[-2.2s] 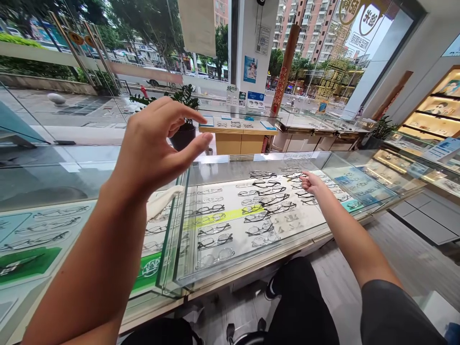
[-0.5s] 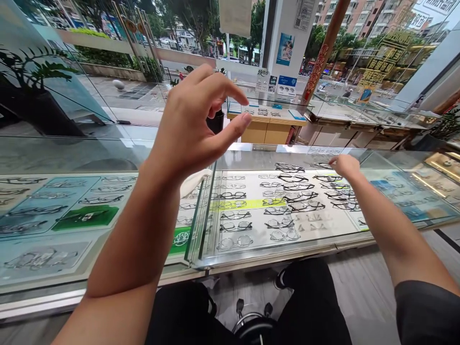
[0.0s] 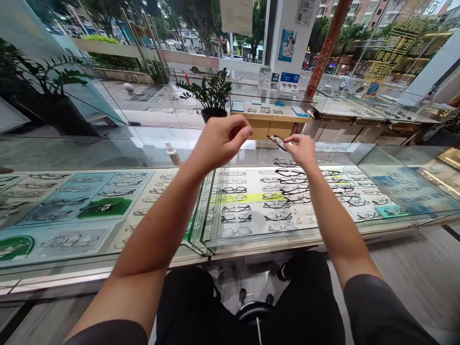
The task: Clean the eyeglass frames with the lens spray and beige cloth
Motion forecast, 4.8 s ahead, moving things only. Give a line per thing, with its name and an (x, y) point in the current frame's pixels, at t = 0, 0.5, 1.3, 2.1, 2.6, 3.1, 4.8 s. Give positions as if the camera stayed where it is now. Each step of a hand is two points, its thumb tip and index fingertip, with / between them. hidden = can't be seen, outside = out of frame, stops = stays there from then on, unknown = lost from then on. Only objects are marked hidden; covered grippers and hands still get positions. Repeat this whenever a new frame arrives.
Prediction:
black-rimmed eyeglasses: (292, 161) (244, 162) (245, 155) (249, 158) (255, 157) (255, 155) (266, 150)
small lens spray bottle: (172, 154) (172, 154) (172, 154) (172, 154) (172, 154) (172, 154) (186, 142)
left hand: (249, 135)/(249, 141) (244, 166)/(247, 169) (245, 160)/(242, 165) (248, 166)/(244, 168) (239, 157)/(234, 161) (228, 149)/(224, 143) (196, 144)/(194, 146)

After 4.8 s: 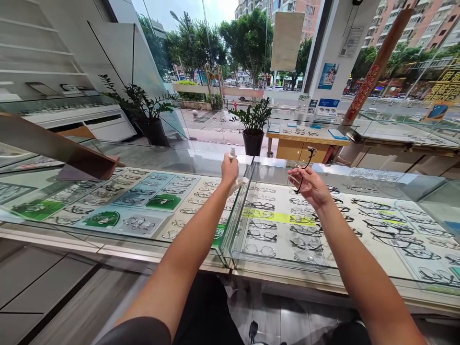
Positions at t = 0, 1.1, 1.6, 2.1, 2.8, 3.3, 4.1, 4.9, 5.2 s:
black-rimmed eyeglasses: (303, 170) (280, 178) (291, 170) (292, 171) (291, 172) (290, 173) (291, 172) (289, 173) (284, 177)
small lens spray bottle: (232, 156) (265, 175) (272, 181) (240, 156) (219, 163) (222, 165) stops
beige cleaning cloth: (236, 185) (236, 185) (236, 185) (236, 185) (236, 185) (242, 183) (260, 179) (275, 183) (275, 185)
left hand: (239, 158)/(237, 160) (271, 164)/(266, 178) (282, 182)/(275, 188) (245, 157)/(242, 160) (225, 169)/(220, 165) (244, 182)/(237, 178) (263, 163)/(260, 168) (272, 168)/(265, 172) (272, 167)/(264, 173)
right hand: (301, 171)/(301, 172) (279, 183)/(276, 183) (293, 171)/(287, 173) (295, 171)/(290, 173) (293, 172)/(288, 174) (293, 171)/(288, 174) (294, 171)/(289, 174) (291, 176)/(286, 176) (286, 180)/(280, 181)

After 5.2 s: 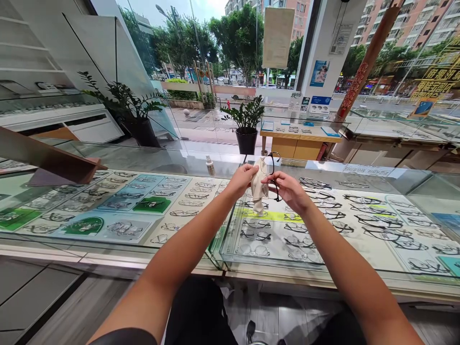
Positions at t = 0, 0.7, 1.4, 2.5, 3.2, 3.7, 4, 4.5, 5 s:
black-rimmed eyeglasses: (274, 175) (287, 163) (284, 166) (278, 174) (290, 165) stops
beige cleaning cloth: (259, 185) (274, 191) (272, 192) (262, 177) (276, 187) (277, 193) (279, 194) (279, 192) (272, 190)
left hand: (263, 166)/(254, 172) (278, 184)/(279, 184) (268, 178)/(274, 171) (267, 165)/(261, 169) (281, 181)/(278, 182) (284, 183)/(274, 179) (286, 183)/(277, 184) (282, 180)/(287, 174) (281, 177)/(282, 173)
right hand: (275, 179)/(270, 180) (294, 167)/(286, 165) (292, 169)/(282, 165) (276, 173)/(275, 177) (285, 168)/(285, 169) (283, 168)/(283, 171) (284, 170)/(285, 172) (284, 170)/(284, 172) (281, 171)/(281, 172)

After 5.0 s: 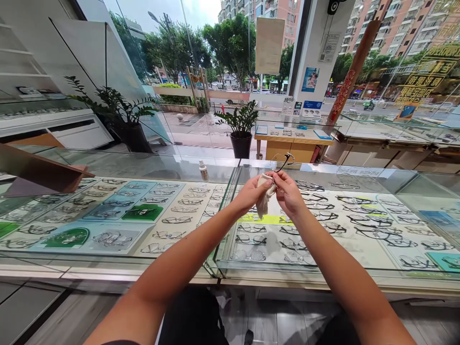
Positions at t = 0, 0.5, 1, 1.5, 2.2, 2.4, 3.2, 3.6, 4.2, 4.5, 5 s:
left hand: (274, 181)/(276, 177) (272, 178)/(273, 176) (273, 179)/(274, 176) (274, 181)/(275, 177) (269, 175)/(273, 177) (268, 175)/(273, 176) (267, 174)/(270, 178) (273, 181)/(267, 182) (273, 183)/(268, 182) (263, 172)/(264, 183) (262, 170)/(262, 184)

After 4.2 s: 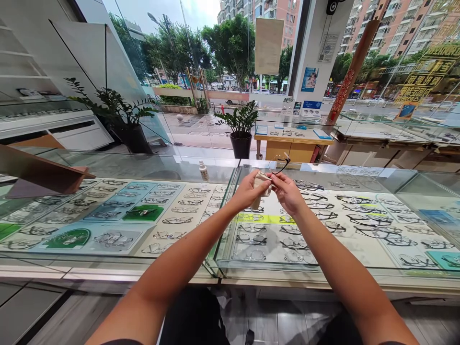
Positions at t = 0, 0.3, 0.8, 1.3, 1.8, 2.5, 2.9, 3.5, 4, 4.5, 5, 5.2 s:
black-rimmed eyeglasses: (277, 170) (274, 173) (274, 173) (271, 178) (268, 183) (267, 184) (268, 184) (267, 186) (266, 187) (275, 177) (274, 178) (273, 180)
beige cleaning cloth: (259, 191) (260, 190) (261, 189) (260, 185) (260, 185) (258, 189) (258, 190) (257, 194) (257, 193) (246, 181) (206, 191) (226, 190)
left hand: (273, 182)/(268, 182) (263, 172)/(264, 183) (262, 170)/(262, 184) (254, 164)/(258, 176) (268, 183)/(266, 175) (268, 181)/(263, 179) (268, 180)/(265, 178) (265, 175)/(265, 180) (265, 174)/(262, 180) (236, 153)/(240, 160) (240, 182)/(237, 184) (252, 177)/(251, 157)
right hand: (272, 176)/(270, 176) (271, 177)/(269, 176) (268, 178)/(267, 177) (269, 178)/(268, 182) (264, 186)/(263, 189) (264, 188)/(263, 191) (266, 186)/(265, 189) (264, 188)/(264, 191) (262, 189)/(261, 191) (272, 177)/(272, 181) stops

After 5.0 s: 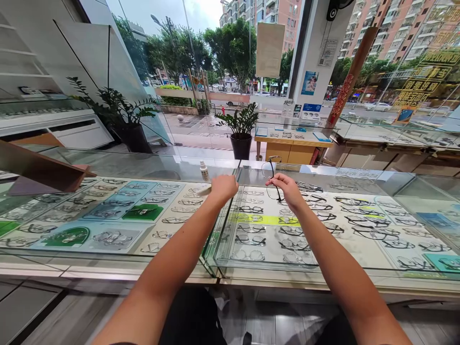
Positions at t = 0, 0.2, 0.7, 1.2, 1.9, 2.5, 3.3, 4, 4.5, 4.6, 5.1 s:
black-rimmed eyeglasses: (274, 179) (273, 180) (272, 180) (272, 183) (278, 119) (279, 121) (279, 117) (276, 119) (280, 117) stops
beige cleaning cloth: (207, 191) (228, 189) stops
left hand: (240, 183)/(237, 184) (252, 177)/(252, 158) (264, 184)/(264, 163) (266, 189)/(266, 166) (272, 132)/(244, 104) (265, 133)/(247, 110) (262, 127)/(247, 108) (264, 126)/(247, 106) (262, 125)/(249, 108) (262, 126)/(250, 110) (263, 128)/(252, 113)
right hand: (271, 179)/(272, 184) (270, 180)/(272, 185) (270, 182)/(272, 188) (271, 184)/(274, 190) (292, 139)/(305, 114) (291, 137)/(302, 115) (297, 128)/(306, 109) (297, 133)/(302, 111) (297, 132)/(305, 108) (298, 131)/(307, 106) (300, 130)/(308, 102)

